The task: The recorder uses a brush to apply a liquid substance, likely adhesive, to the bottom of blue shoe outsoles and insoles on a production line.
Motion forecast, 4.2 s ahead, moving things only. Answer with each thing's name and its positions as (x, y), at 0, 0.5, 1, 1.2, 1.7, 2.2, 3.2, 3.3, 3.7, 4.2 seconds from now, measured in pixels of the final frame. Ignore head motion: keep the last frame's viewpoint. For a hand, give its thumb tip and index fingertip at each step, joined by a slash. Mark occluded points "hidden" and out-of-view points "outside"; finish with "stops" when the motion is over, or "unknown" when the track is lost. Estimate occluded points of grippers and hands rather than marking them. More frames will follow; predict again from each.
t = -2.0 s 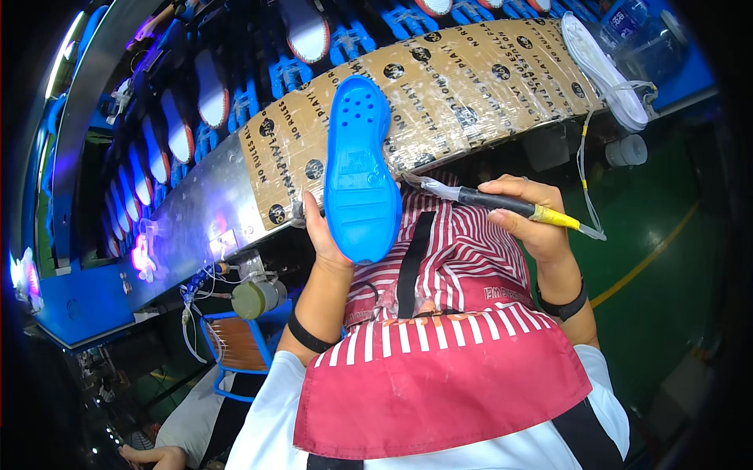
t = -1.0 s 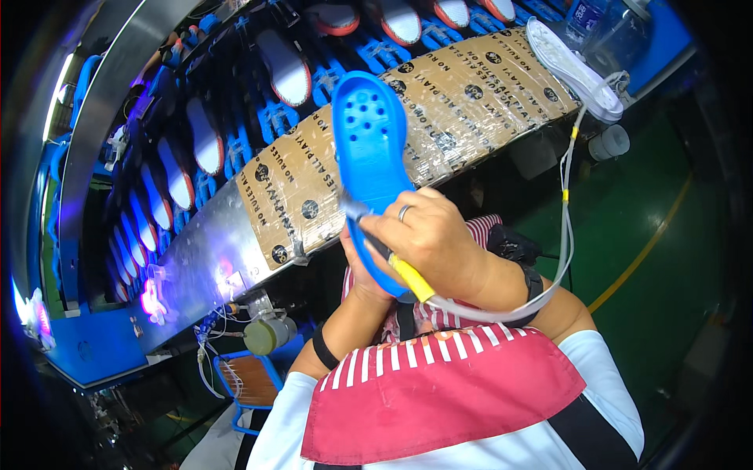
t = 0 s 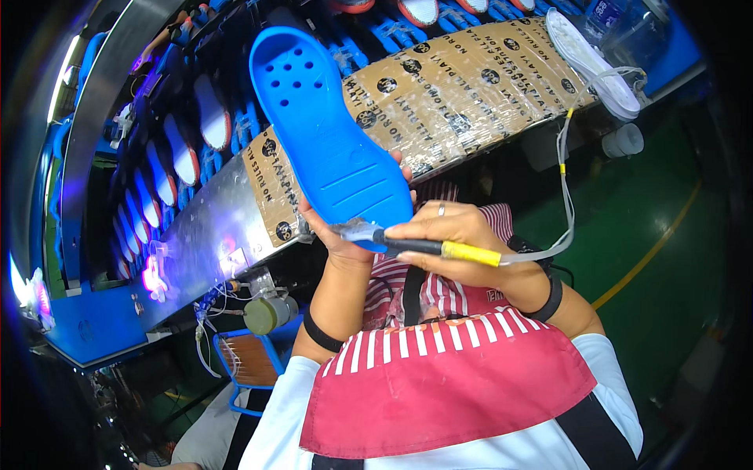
blue shoe sole with orange trim: (329, 143) (321, 128) (370, 134) (406, 143) (445, 189) (419, 203) (403, 197) (400, 193) (354, 141) (363, 91)
glue brush with black and yellow handle: (418, 246) (421, 265) (438, 264) (441, 254) (436, 282) (441, 272) (482, 183) (493, 170) (506, 166) (481, 166)
left hand: (295, 197)/(365, 145) (282, 192)/(358, 134) (296, 167)/(380, 137) (321, 159)/(380, 145) (379, 159)/(410, 171) (376, 168)/(399, 187) (348, 183)/(380, 181) (346, 180)/(380, 177) (306, 153)/(346, 124) (356, 199)/(374, 132)
right hand: (405, 264)/(393, 238) (412, 281)/(397, 255) (433, 283)/(416, 263) (432, 276)/(417, 255) (434, 288)/(417, 277) (434, 282)/(420, 274) (472, 185)/(470, 172) (479, 173)/(480, 159) (490, 169)/(500, 142) (462, 173)/(473, 149)

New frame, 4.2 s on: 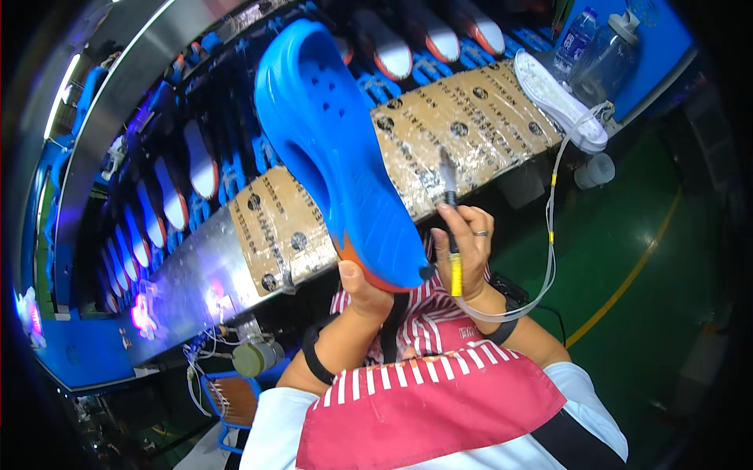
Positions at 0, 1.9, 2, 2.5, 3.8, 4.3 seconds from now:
blue shoe sole with orange trim: (341, 162) (90, 88) (91, 89) (109, 74) hidden hidden
blue shoe sole with orange trim: hidden hidden hidden hidden (104, 130) (302, 155)
glue brush with black and yellow handle: (452, 223) (557, 221) (557, 221) (542, 204) (525, 228) (486, 220)
left hand: (336, 262)/(352, 198) (96, 91)/(71, 95) (96, 99)/(71, 103) (103, 99)/(102, 76) (97, 162)/(129, 96) (312, 224)/(343, 190)
right hand: (434, 230)/(444, 208) (552, 216)/(552, 199) (554, 216)/(553, 200) (536, 200)/(534, 183) (522, 227)/(518, 210) (474, 214)/(472, 202)

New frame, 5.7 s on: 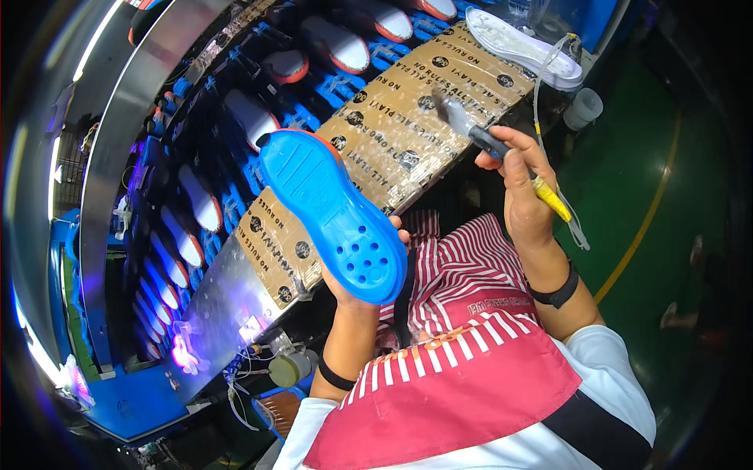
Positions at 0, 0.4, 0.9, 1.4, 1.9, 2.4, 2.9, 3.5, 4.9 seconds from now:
blue shoe sole with orange trim: (329, 214) (334, 211) (362, 210) (370, 208) (334, 207) (302, 211) (294, 201) (402, 222) (324, 208)
glue brush with black and yellow handle: (500, 153) (489, 171) (456, 202) (414, 273) (420, 272) (401, 295) (414, 290) (420, 300) (431, 254)
left hand: (315, 236)/(369, 205) (325, 238)/(377, 208) (358, 240)/(414, 216) (377, 245)/(411, 231) (321, 249)/(378, 211) (310, 244)/(358, 207) (285, 242)/(347, 207) (364, 225)/(385, 241) (306, 225)/(332, 219)
right hand: (511, 152)/(493, 134) (482, 177)/(481, 154) (447, 210)/(441, 189) (400, 268)/(391, 253) (405, 273)/(393, 256) (393, 297)/(381, 281) (401, 309)/(386, 295) (414, 309)/(396, 300) (430, 268)/(415, 252)

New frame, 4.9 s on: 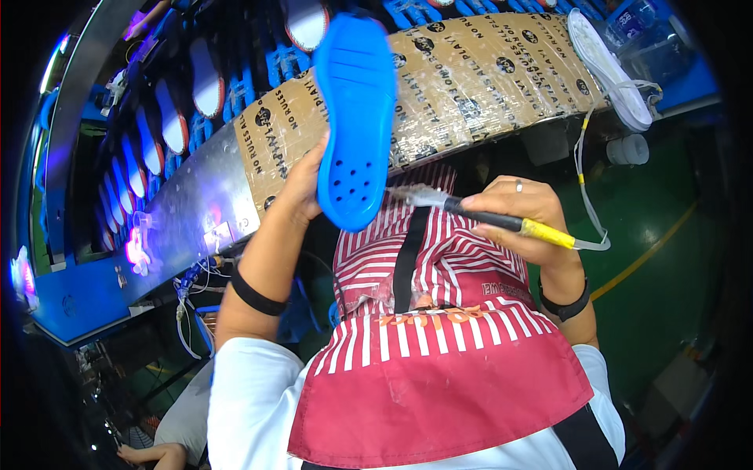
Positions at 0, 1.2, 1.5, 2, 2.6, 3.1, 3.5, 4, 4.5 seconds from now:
blue shoe sole with orange trim: (356, 121) (404, 158) (382, 132) (359, 123) (321, 101) (322, 100) (370, 110) (438, 157) (411, 186)
glue brush with black and yellow handle: (485, 216) (452, 155) (404, 214) (414, 211) (429, 237) (448, 222) (442, 253) (429, 249) (433, 267)
left hand: (330, 133)/(360, 136) (355, 176)/(406, 154) (336, 177)/(387, 146) (315, 169)/(393, 133) (275, 157)/(355, 105) (262, 157)/(357, 100) (274, 141)/(381, 111) (368, 124)/(406, 133) (381, 139)/(401, 164)
right hand: (476, 232)/(469, 208) (433, 152)/(437, 126) (395, 206)/(390, 187) (397, 226)/(389, 199) (416, 253)/(403, 222) (429, 244)/(420, 213) (435, 272)/(417, 247) (423, 267)/(405, 251) (427, 267)/(409, 259)

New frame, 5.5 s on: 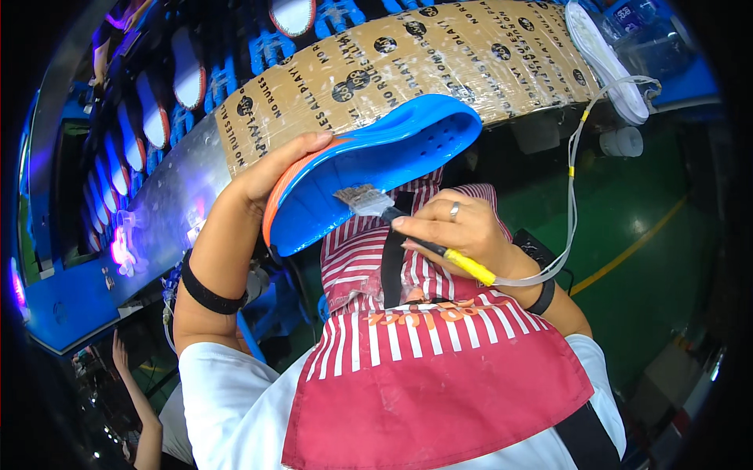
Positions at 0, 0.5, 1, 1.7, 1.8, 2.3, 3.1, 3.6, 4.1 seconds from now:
blue shoe sole with orange trim: (369, 167) (348, 143) (373, 124) (351, 135) (339, 132) (368, 145) (294, 123) (288, 112) hidden
glue brush with black and yellow handle: (418, 235) (472, 193) (457, 174) (479, 171) (490, 162) (463, 138) (479, 140) (511, 146) (522, 161)
left hand: (323, 135)/(349, 146) (295, 122)/(334, 129) (315, 133)/(362, 120) (302, 167)/(345, 138) (294, 170)/(340, 138) (310, 184)/(358, 152) (244, 175)/(312, 133) (238, 166)/(309, 123) unknown
right hand: (411, 244)/(401, 229) (453, 205)/(457, 176) (458, 166)/(442, 156) (464, 158)/(460, 150) (478, 154)/(472, 145) (451, 133)/(444, 130) (465, 146)/(462, 122) (505, 145)/(499, 130) (518, 158)/(511, 146)

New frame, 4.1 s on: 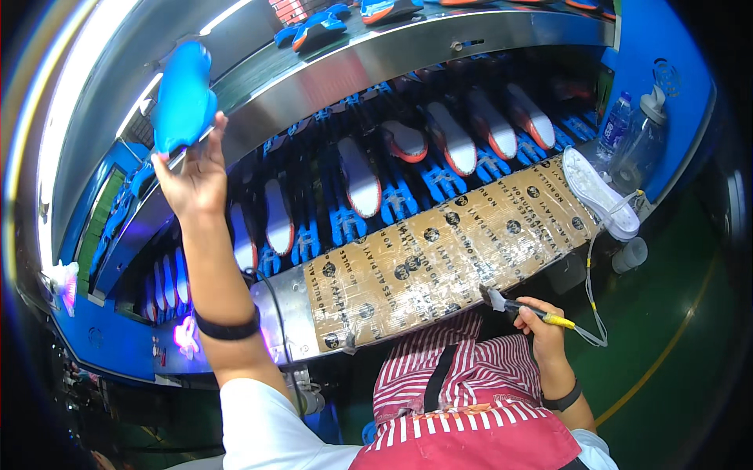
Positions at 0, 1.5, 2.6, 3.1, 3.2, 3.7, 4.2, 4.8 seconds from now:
glue brush with black and yellow handle: (528, 310) (526, 218) (515, 219) stops
large clear water bottle with gray lid: (637, 145) (637, 145) (637, 145) (637, 146) (638, 145) (624, 123) (455, 209) (431, 230)
left hand: (154, 155)/(191, 120) (317, 295)/(320, 281) (352, 312)/(339, 298) (354, 318)/(342, 302) (353, 318)/(342, 302) (354, 317)/(343, 299) (368, 313)/(344, 291) (446, 252)/(380, 205)
right hand: (522, 309)/(519, 301) (535, 221)/(523, 219) (657, 108)/(663, 99) (647, 97)/(662, 91) (646, 97)/(662, 90) (638, 41)/(645, 27) (458, 131)/(463, 86) (409, 188)/(412, 165)

